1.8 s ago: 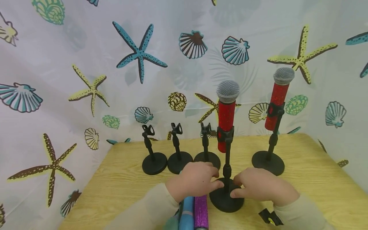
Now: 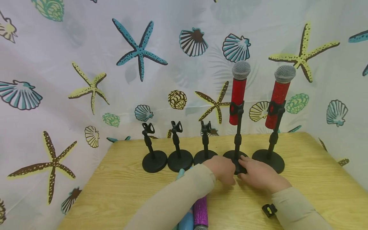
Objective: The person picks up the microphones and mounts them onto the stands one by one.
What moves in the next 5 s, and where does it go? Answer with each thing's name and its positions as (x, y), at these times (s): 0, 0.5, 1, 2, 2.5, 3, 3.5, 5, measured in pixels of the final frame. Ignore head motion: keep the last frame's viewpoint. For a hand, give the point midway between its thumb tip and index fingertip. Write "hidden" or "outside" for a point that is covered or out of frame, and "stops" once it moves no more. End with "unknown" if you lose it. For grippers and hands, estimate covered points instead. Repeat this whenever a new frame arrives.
purple glitter microphone: (200, 212) (200, 212) (200, 212) (184, 200) (196, 185) (229, 142) (233, 139) (214, 138)
black microphone stand: (206, 146) (206, 146) (206, 146) (206, 146) (206, 146) (206, 146) (207, 147) (216, 177)
left hand: (230, 177) (232, 167) (200, 155) (174, 157) (184, 149) (204, 133) (208, 135) (216, 164)
right hand: (236, 166) (236, 166) (207, 183) (186, 200) (198, 180) (224, 140) (228, 137) (214, 135)

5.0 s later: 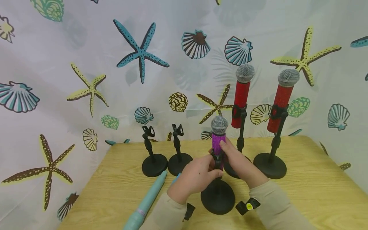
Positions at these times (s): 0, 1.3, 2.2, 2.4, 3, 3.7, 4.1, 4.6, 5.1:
left hand: (219, 169) (221, 168) (220, 167) (220, 165) (217, 165) (215, 165) (215, 166) (214, 163) (215, 161)
right hand: (216, 138) (209, 147) (222, 162) (220, 185) (221, 189) (221, 189) (221, 189) (213, 167) (214, 167)

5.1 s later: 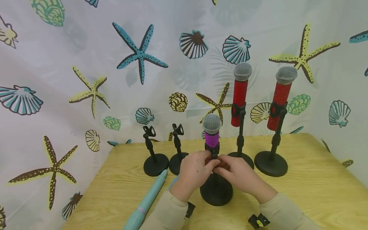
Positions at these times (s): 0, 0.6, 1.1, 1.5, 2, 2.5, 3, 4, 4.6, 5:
purple glitter microphone: (212, 139) (209, 120) (209, 116) (210, 117) (210, 117) (211, 117) (211, 117) (208, 116) (203, 103) (203, 102)
black microphone stand: (215, 176) (215, 166) (214, 162) (212, 164) (213, 164) (213, 164) (214, 165) (214, 165) (209, 146) (208, 146)
left hand: (214, 160) (214, 143) (214, 139) (214, 139) (215, 140) (215, 140) (216, 140) (214, 199) (211, 177) (211, 172)
right hand: (213, 165) (213, 165) (212, 165) (212, 163) (212, 163) (213, 162) (212, 162) (217, 194) (213, 171) (212, 171)

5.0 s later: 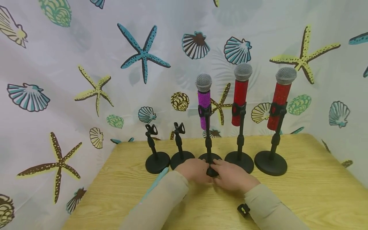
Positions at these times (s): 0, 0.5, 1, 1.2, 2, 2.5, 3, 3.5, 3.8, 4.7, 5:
blue toy microphone: (149, 215) (149, 215) (163, 205) (167, 204) (209, 148) (207, 142) (204, 141) (204, 145) (203, 146) (205, 144) (206, 143)
black microphone stand: (180, 147) (180, 147) (180, 147) (180, 147) (180, 149) (183, 166) (199, 179) (203, 181) (203, 180) stops
left hand: (211, 171) (169, 155) (147, 161) (152, 157) (182, 137) (186, 155) (202, 169) (206, 171) stops
right hand: (212, 169) (182, 184) (169, 199) (172, 197) (208, 150) (208, 140) (206, 136) (200, 144) (198, 147) (200, 144) (200, 144)

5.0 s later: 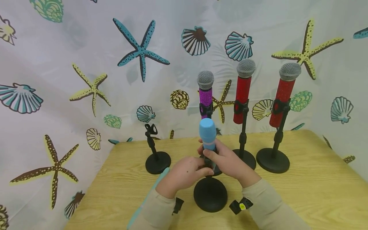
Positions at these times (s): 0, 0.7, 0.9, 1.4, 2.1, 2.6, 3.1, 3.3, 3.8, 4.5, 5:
blue toy microphone: (209, 144) (199, 141) (199, 142) (198, 142) (201, 143) (200, 142) (200, 139) (196, 128) (190, 123) stops
black microphone stand: (209, 179) (202, 176) (202, 176) (202, 177) (202, 177) (202, 176) (202, 174) (199, 168) (196, 169) stops
left hand: (209, 170) (204, 166) (204, 166) (203, 167) (202, 166) (201, 165) (199, 161) (198, 152) (195, 147) stops
right hand: (202, 143) (207, 187) (209, 189) (209, 187) (206, 187) (200, 174) (198, 169) (198, 170) (195, 173) (193, 168) (192, 168)

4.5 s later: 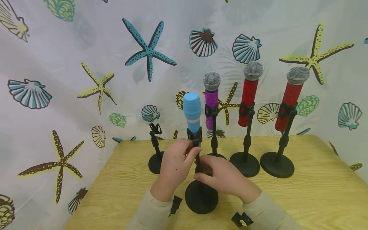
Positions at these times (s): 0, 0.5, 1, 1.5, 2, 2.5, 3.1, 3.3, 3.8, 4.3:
blue toy microphone: (194, 123) (194, 123) (194, 123) (193, 123) (192, 123) (192, 123) (180, 113) (179, 108) (179, 104) (179, 105)
black microphone stand: (199, 171) (198, 171) (198, 170) (198, 170) (198, 171) (198, 172) (186, 158) (184, 150) (183, 145) (183, 145)
left hand: (199, 147) (198, 147) (199, 147) (199, 147) (197, 152) (196, 202) (189, 191) (186, 182) (185, 176) (175, 164)
right hand: (197, 169) (196, 169) (198, 169) (198, 169) (202, 175) (206, 196) (196, 184) (192, 176) (191, 170) (175, 176)

